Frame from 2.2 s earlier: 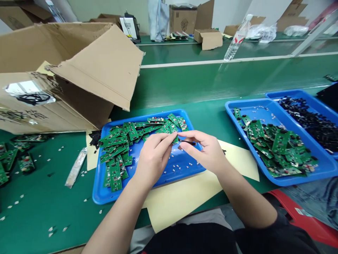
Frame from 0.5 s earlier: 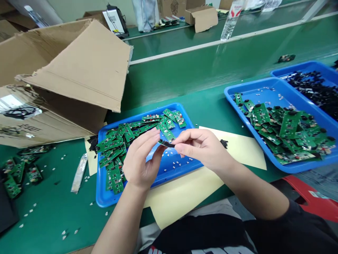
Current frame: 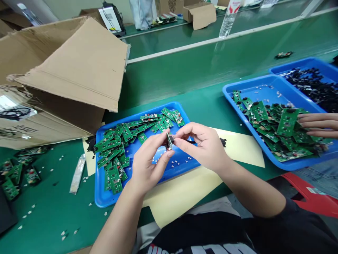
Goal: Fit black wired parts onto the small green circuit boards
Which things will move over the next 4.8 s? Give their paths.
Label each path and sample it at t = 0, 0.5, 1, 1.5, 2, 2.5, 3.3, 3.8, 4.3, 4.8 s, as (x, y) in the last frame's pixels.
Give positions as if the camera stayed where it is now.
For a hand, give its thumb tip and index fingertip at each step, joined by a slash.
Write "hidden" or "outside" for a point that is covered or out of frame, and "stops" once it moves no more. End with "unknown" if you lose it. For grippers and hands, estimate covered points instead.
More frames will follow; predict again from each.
small green circuit board: (169, 141) (161, 147) (166, 154) (169, 143) (165, 140) (166, 145) (169, 147) (171, 151) (168, 150) (253, 112)
thin black tape strip: (172, 141) (178, 137) (172, 144) (194, 146) (177, 148) hidden hidden hidden (177, 136) (272, 99)
left hand: (171, 152)/(172, 132) (156, 140)/(166, 134) (169, 148)/(174, 157) (172, 150)/(174, 134) (162, 145)/(163, 137) (169, 153)/(165, 136) (169, 146)/(172, 135) (171, 147)/(174, 139) (162, 140)/(160, 135) (164, 147)/(165, 132)
right hand: (174, 141)/(176, 143) (176, 139)/(173, 139) (179, 140)/(173, 147) (211, 129)/(195, 113) (173, 145)/(169, 140) (172, 149)/(173, 148) (175, 143)/(173, 141) (176, 141)/(175, 149) (169, 150)/(175, 136) (253, 106)/(268, 98)

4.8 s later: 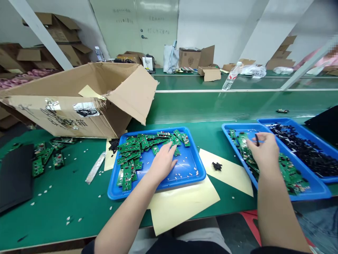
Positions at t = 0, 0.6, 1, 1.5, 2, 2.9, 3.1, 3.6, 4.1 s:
small green circuit board: hidden hidden (171, 153) (173, 161) (174, 166) (170, 160) (179, 160) (182, 161) (181, 163)
thin black tape strip: (257, 139) (266, 135) (226, 141) (179, 148) (181, 150) (191, 144) (189, 151) (183, 151) (180, 151)
left hand: (174, 159)/(176, 147) (175, 152)/(177, 154) (172, 140)/(173, 141) (178, 153)/(179, 148) (181, 155)/(181, 151) (178, 152)/(176, 146) (178, 153)/(180, 147) (180, 155)/(183, 149) (179, 153)/(183, 150)
right hand: (245, 142)/(255, 138) (262, 137)/(263, 134) (198, 138)/(195, 137) (181, 150)/(178, 150) (183, 150)/(180, 150) (192, 147)/(191, 149) (187, 151)/(185, 153) (185, 153)/(182, 155) (185, 152)/(181, 153)

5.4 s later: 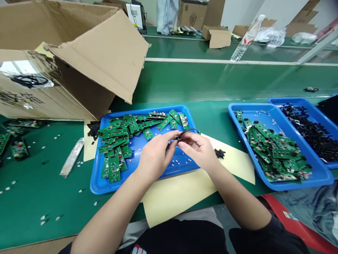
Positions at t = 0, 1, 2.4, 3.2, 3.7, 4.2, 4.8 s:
small green circuit board: (174, 141) (172, 140) (179, 147) (178, 145) (179, 147) (180, 141) (179, 142)
thin black tape strip: (187, 131) (189, 136) hidden (194, 144) hidden hidden hidden
left hand: (175, 142)/(178, 133) (179, 145)/(177, 137) (178, 148)/(180, 139) (180, 139)/(184, 144) (180, 145)/(181, 155) (178, 145)/(182, 136) (183, 151)/(181, 137)
right hand: (180, 143)/(177, 138) (191, 141)/(182, 139) (183, 149)/(179, 143) (190, 141)/(182, 141) (193, 141)/(186, 130) (188, 141)/(182, 138) (186, 147)/(181, 141)

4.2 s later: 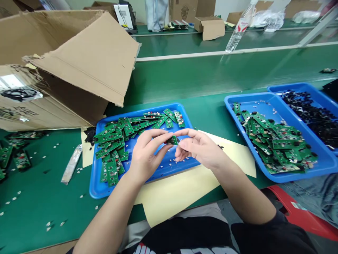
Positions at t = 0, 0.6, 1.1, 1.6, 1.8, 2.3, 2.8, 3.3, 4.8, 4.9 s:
small green circuit board: (172, 141) (170, 143) (176, 145) (174, 150) (174, 151) (173, 148) (184, 142) (290, 132) hidden hidden
left hand: (171, 145)/(173, 136) (175, 151)/(172, 138) (176, 148)/(177, 134) (174, 145)/(175, 137) (174, 146)/(174, 138) (171, 143)/(169, 138) (174, 140)/(171, 131) (179, 146)/(180, 143) (222, 163)/(228, 151) (221, 161)/(226, 151)
right hand: (179, 141)/(174, 137) (176, 148)/(173, 141) (177, 142)/(178, 143) (178, 142)/(173, 144) (177, 143)/(173, 146) (191, 124)/(192, 116) (194, 142)/(198, 120) (272, 128)/(270, 123) (230, 151)/(222, 151) (230, 151)/(222, 151)

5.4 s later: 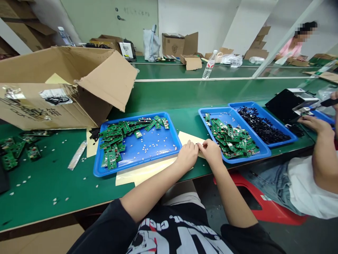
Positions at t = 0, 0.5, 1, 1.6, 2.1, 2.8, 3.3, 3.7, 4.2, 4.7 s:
black adhesive sheet: hidden outside outside outside outside outside outside outside (147, 168) (166, 171)
pale yellow backing sheet: (153, 171) (164, 171) (163, 170) (155, 170) (135, 181) stops
left hand: (196, 150)/(196, 146) (161, 191)/(165, 182) (156, 189)/(158, 174) (145, 180)/(152, 173) (159, 182)/(158, 175) (120, 178)/(124, 173) outside outside (120, 202)/(126, 186) (135, 178)/(134, 173)
right hand: (199, 142)/(202, 147) (204, 145)/(201, 144) (207, 146)/(203, 140) (175, 176)/(172, 167) (176, 179)/(173, 174) (175, 173)/(170, 171) unknown

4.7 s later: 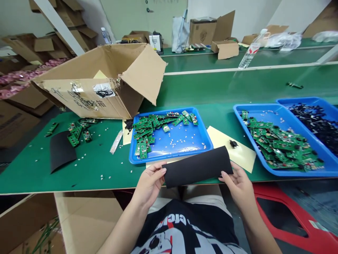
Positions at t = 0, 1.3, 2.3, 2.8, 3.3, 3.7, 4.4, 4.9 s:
small green circuit board: hidden hidden hidden hidden hidden (144, 145) (188, 123) (190, 125)
black adhesive sheet: (197, 167) (208, 179) (190, 180) (183, 171) stops
thin black tape strip: hidden hidden hidden hidden hidden (212, 157) (197, 112) (197, 105)
left hand: (167, 169)/(165, 164) (188, 173)/(189, 162) (187, 196)/(189, 177) (186, 189)/(183, 169) (146, 150)/(141, 144) (146, 147)/(144, 140) (187, 114)/(187, 107) (189, 118)/(190, 112)
right hand: (223, 171)/(227, 163) (192, 163)/(192, 172) unknown

